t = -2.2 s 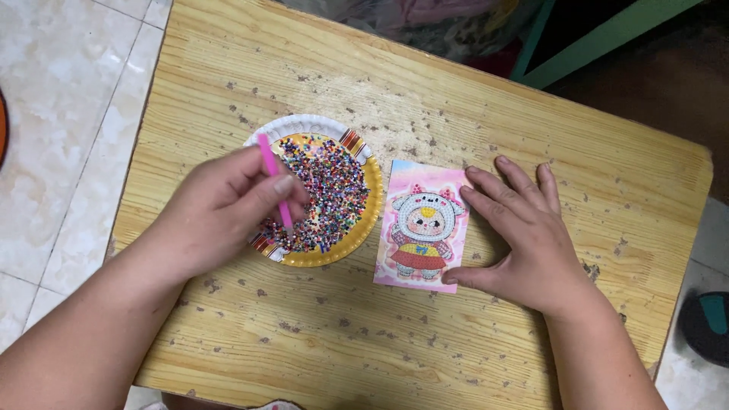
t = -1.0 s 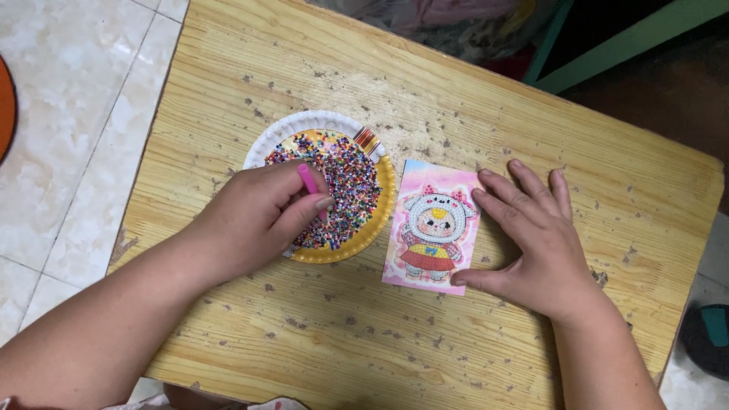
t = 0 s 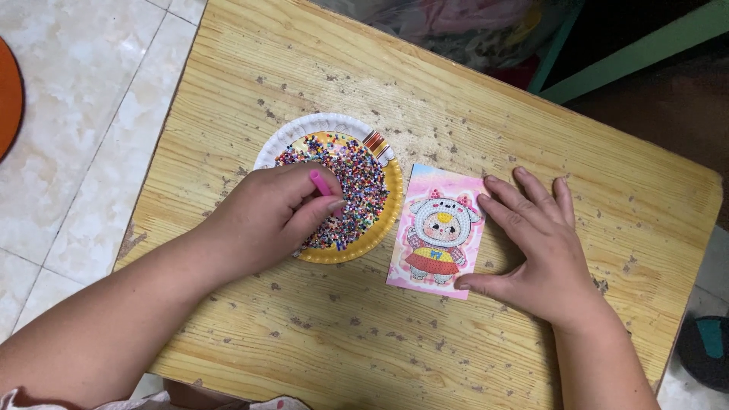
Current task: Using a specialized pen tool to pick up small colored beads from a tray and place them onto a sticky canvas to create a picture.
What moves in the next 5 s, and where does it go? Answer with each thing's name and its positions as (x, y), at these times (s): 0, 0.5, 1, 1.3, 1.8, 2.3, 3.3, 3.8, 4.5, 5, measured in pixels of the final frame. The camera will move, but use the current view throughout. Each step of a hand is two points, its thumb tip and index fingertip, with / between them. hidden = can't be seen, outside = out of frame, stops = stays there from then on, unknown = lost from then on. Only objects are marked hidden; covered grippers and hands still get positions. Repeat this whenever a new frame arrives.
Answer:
pink applicator pen: (325, 190) (318, 187) (320, 197) (398, 222) (421, 211) (418, 212) (425, 230) (433, 251) (276, 167) (302, 211)
left hand: (339, 203)/(335, 206) (330, 198)/(329, 200) (334, 205)/(340, 204) (409, 231)/(419, 226) (431, 220)/(439, 216) (426, 220)/(433, 214) (434, 238)/(430, 241) (436, 262)/(444, 239) (284, 153)/(294, 171) (324, 201)/(321, 226)

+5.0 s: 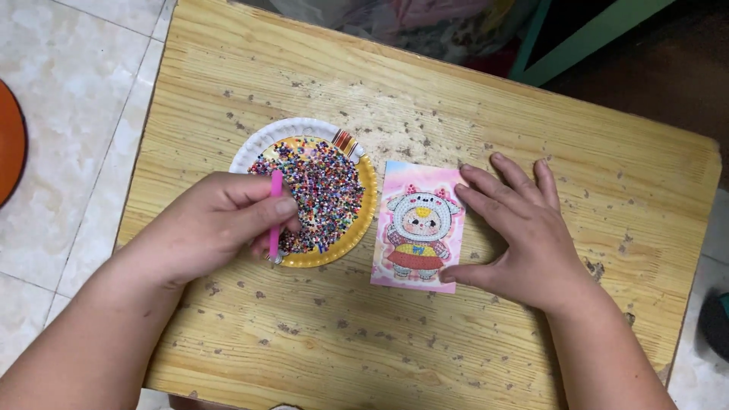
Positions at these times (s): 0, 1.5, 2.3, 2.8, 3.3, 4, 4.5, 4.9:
pink applicator pen: (275, 216) (289, 198) (412, 204) (415, 205) (369, 159) (278, 188) (295, 202) (289, 183)
left hand: (295, 206)/(295, 230) (305, 202)/(306, 208) (422, 212)/(419, 206) (424, 212)/(421, 208) (393, 187)/(396, 165) (291, 203)/(298, 202) (307, 211)/(299, 223) (301, 193)/(304, 198)

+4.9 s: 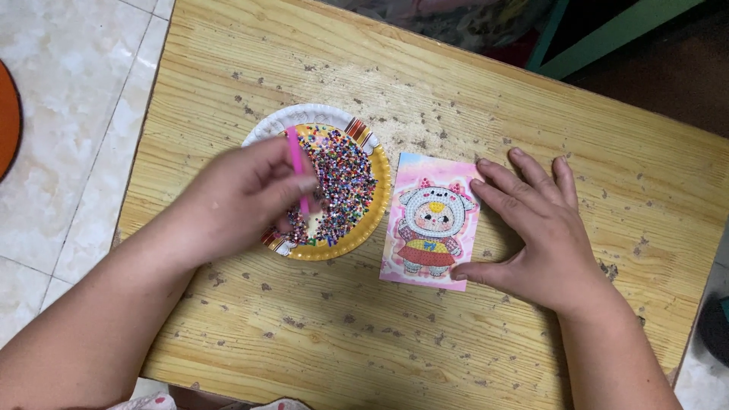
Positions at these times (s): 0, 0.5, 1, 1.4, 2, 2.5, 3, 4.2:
pink applicator pen: (298, 173) (282, 159) (297, 179) (279, 156) (277, 155) (278, 159) (293, 187) (278, 174)
left hand: (311, 184)/(314, 190) (302, 172)/(298, 173) (321, 204)/(305, 202) (294, 170)/(294, 170) (295, 172)/(290, 165) (294, 169)/(295, 172) (310, 201)/(302, 212) (299, 185)/(288, 195)

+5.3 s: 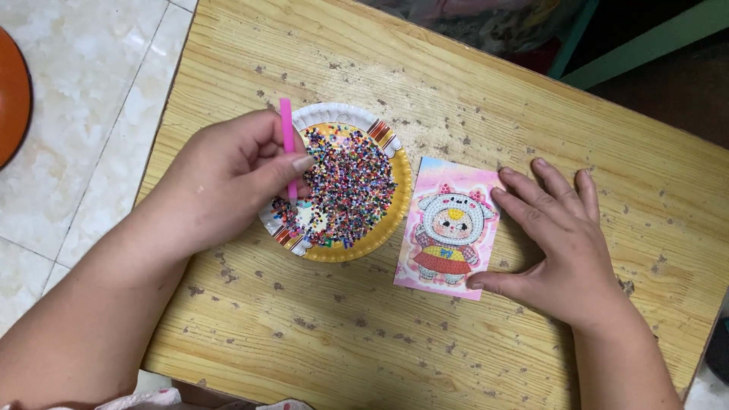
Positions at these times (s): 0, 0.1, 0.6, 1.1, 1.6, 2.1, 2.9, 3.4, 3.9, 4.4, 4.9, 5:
pink applicator pen: (289, 154) (286, 147) (285, 159) (295, 172) (296, 165) (294, 170) (303, 171) (320, 197) (301, 174) (311, 181) (328, 193) (327, 203)
left hand: (305, 164)/(305, 164) (304, 155)/(304, 160) (303, 147)/(316, 172) (314, 159)/(336, 185) (314, 150)/(338, 164) (312, 159)/(321, 182) (321, 162)/(336, 183) (335, 175)/(357, 216) (314, 161)/(338, 187) (331, 180)/(329, 201) (345, 187)/(346, 217) (346, 192)/(352, 220)

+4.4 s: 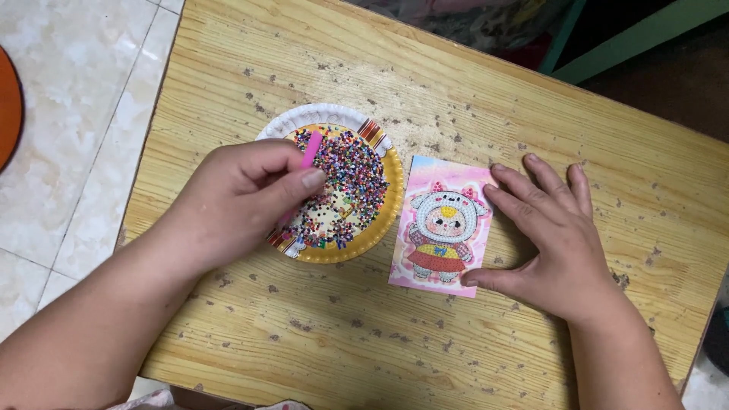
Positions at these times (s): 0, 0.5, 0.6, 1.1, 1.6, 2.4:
pink applicator pen: (301, 180) (319, 192) (319, 201) (291, 167) (296, 189) (285, 172)
left hand: (322, 178)/(320, 199) (335, 184)/(337, 215) (337, 190)/(344, 218) (306, 146)/(338, 166) (312, 173)/(330, 208) (306, 156)/(323, 178)

